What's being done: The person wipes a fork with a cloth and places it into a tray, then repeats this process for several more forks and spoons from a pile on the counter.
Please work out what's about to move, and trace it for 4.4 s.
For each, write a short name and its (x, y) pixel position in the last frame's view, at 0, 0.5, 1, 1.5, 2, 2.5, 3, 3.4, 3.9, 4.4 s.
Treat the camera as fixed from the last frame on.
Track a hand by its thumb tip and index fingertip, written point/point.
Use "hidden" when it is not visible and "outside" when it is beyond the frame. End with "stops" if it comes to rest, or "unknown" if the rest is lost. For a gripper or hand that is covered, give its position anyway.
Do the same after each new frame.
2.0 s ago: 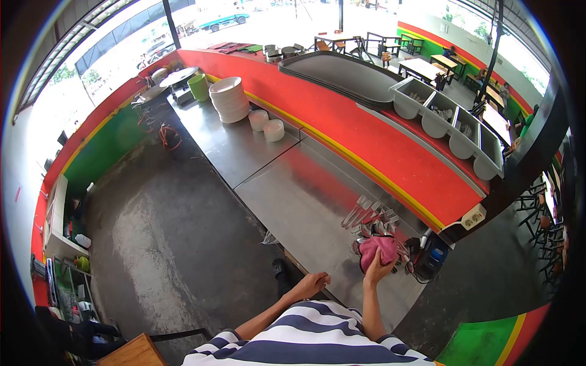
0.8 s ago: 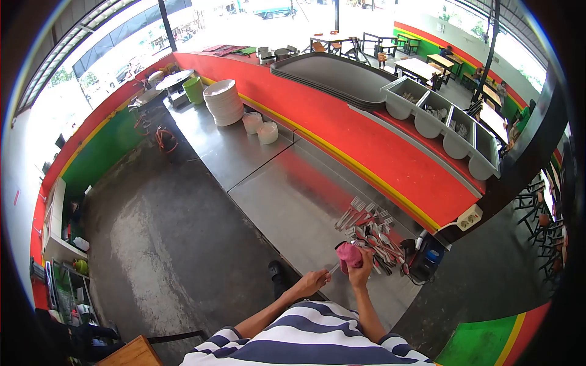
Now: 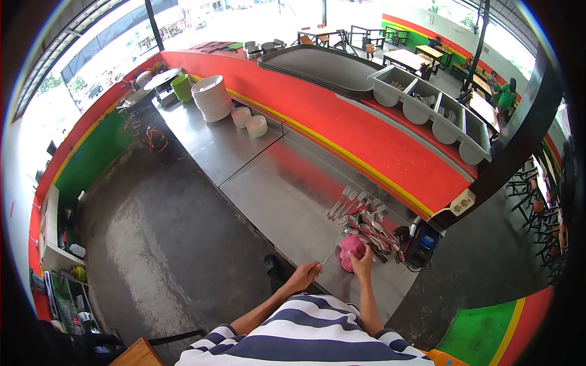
metal fork: (330, 253) (342, 260) (357, 261) (372, 249) (417, 170) (444, 106) (453, 106) (452, 101) hidden hidden
left hand: (319, 265)/(319, 273) (332, 274)/(332, 283) (343, 282)/(346, 284) (360, 266)/(358, 265) (403, 187)/(400, 189) (438, 117)/(435, 118) (452, 109)/(449, 109) (447, 115)/(444, 111) (441, 120)/(442, 117) (331, 241)/(330, 236)
right hand: (350, 252)/(362, 243) (342, 266)/(337, 263) (351, 272)/(349, 271) (367, 259)/(364, 259) (410, 182)/(410, 181) (442, 109)/(444, 112) (455, 104)/(456, 106) (448, 112)/(451, 114) (457, 111)/(455, 113) (336, 267)/(342, 252)

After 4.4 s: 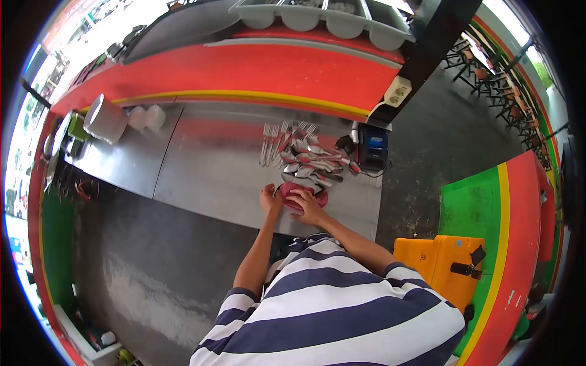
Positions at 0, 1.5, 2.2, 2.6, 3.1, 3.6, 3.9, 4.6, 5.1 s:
pink cloth: (299, 195) (275, 200) (265, 186) (268, 194) (296, 197) (315, 192) (324, 193) (286, 230) (293, 208)
metal fork: (264, 145) (264, 145) (263, 159) (270, 187) (290, 217) (297, 229) (292, 225) (282, 216) (288, 230)
left hand: (276, 189)/(272, 184) (263, 159)/(258, 157) (255, 174)/(251, 174) (261, 199)/(264, 199) (290, 227)/(290, 228) (291, 246)/(291, 246) (290, 244)/(291, 245) (283, 240)/(284, 238) (287, 247)/(287, 248)
right hand: (293, 213)/(290, 196) (269, 209)/(275, 191) (257, 187)/(264, 179) (261, 196)/(265, 186) (292, 197)/(294, 190) (310, 191)/(321, 185) (321, 191)/(328, 185) (286, 235)/(286, 223) (293, 213)/(297, 201)

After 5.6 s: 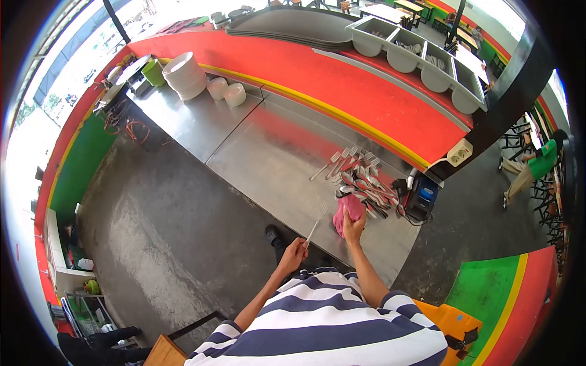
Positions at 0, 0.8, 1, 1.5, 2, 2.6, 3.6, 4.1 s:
pink cloth: (348, 210) (326, 217) (339, 218) (346, 217) (358, 199) (327, 220) (347, 197) (352, 185)
metal fork: (314, 229) (328, 205) (328, 233) (329, 237) (329, 226) (327, 211) (338, 224) (339, 221)
left hand: (306, 243)/(307, 246) (321, 234)/(323, 241) (325, 242)/(326, 249) (324, 248)/(325, 254) (317, 241)/(318, 248) (325, 225)/(329, 227) (333, 238)/(335, 246) (331, 241)/(332, 249)
right hand: (344, 208)/(353, 203) (320, 222)/(327, 215) (332, 219)/(348, 210) (342, 213)/(350, 209) (356, 191)/(361, 188) (328, 225)/(332, 213) (348, 199)/(356, 190) (353, 182)/(364, 175)

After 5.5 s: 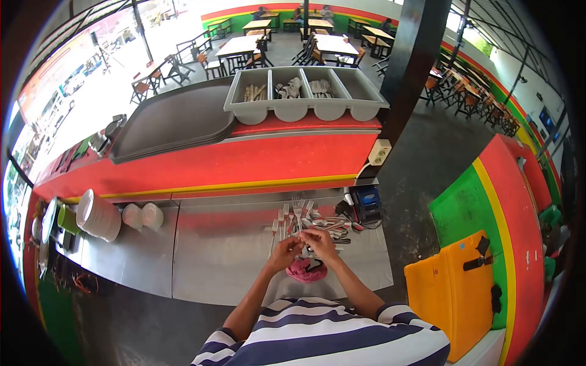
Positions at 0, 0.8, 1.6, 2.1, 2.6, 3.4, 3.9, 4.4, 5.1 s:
pink cloth: (307, 270) (307, 270) (307, 270) (307, 270) (311, 280) (285, 267) (294, 258) (308, 244) (280, 274)
metal fork: (299, 220) (333, 83) (332, 90) hidden hidden hidden hidden hidden hidden
metal fork: (273, 236) (273, 236) (273, 236) (273, 236) (273, 236) (268, 245) (288, 270) (289, 265) (278, 258)
left hand: (302, 244)/(303, 244) (335, 88)/(333, 87) (332, 86)/(331, 84) (289, 245)/(286, 242) (281, 264)/(275, 264) (267, 260)/(264, 262) (288, 275)/(289, 276) (284, 278)/(286, 281) (278, 281)/(280, 274)
right hand: (301, 236)/(299, 233) (333, 78)/(335, 78) (337, 82)/(338, 82) (306, 250)/(304, 242) (316, 297)/(303, 281) (281, 273)/(283, 258) (286, 254)/(293, 247) (302, 238)/(310, 232) (279, 279)/(277, 266)

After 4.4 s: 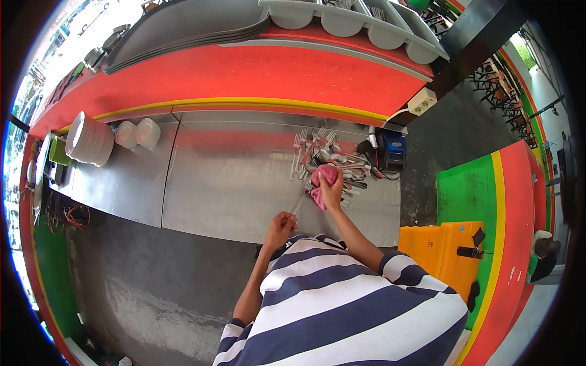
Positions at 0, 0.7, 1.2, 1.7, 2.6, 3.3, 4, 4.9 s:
pink cloth: (323, 180) (288, 210) (302, 202) (302, 190) (300, 209) (296, 203) (295, 207) (306, 183)
metal fork: (300, 201) (288, 192) (291, 199) (292, 209) (295, 203) (283, 204) (287, 189) (284, 190)
left hand: (294, 217)/(295, 220) (285, 219)/(288, 211) (287, 215)/(287, 216) (289, 222)/(288, 222) (289, 217)/(293, 225) (296, 219)/(293, 221) (290, 224)/(290, 219) (283, 215)/(288, 221)
right hand: (321, 172)/(331, 168) (288, 217)/(289, 202) (298, 197)/(302, 187) (299, 192)/(305, 180) (297, 206)/(294, 204) (289, 208)/(291, 200) (286, 210)/(289, 200) (302, 182)/(304, 178)

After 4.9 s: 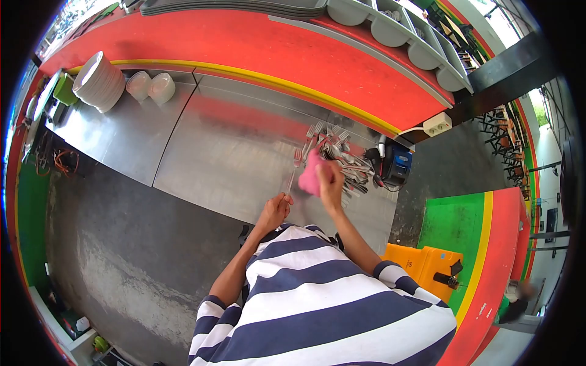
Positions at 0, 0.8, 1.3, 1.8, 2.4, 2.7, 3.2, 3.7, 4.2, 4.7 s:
pink cloth: (314, 173) (301, 171) (306, 187) (294, 190) stops
metal fork: (293, 173) (291, 190) (287, 190) (298, 187) (327, 197) (352, 187) (434, 107) (448, 36) (447, 43) hidden
left hand: (287, 198)/(290, 205) (286, 202)/(287, 212) (281, 202)/(283, 209) (293, 202)/(298, 212) (329, 215)/(330, 216) (352, 204)/(348, 204) (428, 138)/(418, 138) (447, 45)/(440, 39) (438, 45)/(430, 41) (443, 52)/(439, 59)
right hand: (316, 168)/(318, 165) (296, 175)/(300, 167) (306, 171)/(312, 169) (304, 190)/(297, 188) (328, 205)/(325, 207) (354, 192)/(352, 194) (430, 123)/(424, 116) (447, 32)/(444, 31) (438, 39)/(439, 42) (456, 61)/(452, 60)

